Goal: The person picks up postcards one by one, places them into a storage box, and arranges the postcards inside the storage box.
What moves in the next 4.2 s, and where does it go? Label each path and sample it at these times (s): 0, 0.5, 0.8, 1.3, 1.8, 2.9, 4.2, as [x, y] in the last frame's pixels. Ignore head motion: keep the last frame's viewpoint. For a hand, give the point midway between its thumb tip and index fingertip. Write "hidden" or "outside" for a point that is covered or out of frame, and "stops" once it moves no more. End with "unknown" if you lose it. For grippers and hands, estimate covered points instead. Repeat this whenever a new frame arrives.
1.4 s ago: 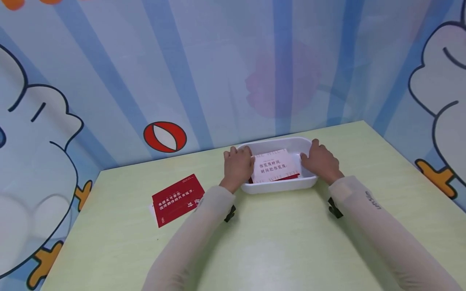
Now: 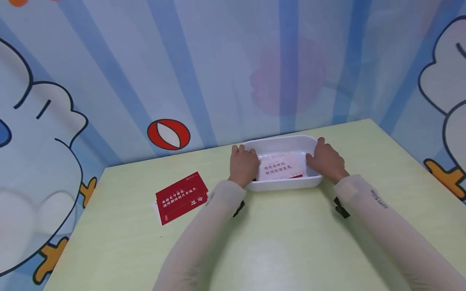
left hand: [252, 158] [255, 161] [255, 161] [255, 160] [256, 156] [231, 151] [211, 172]

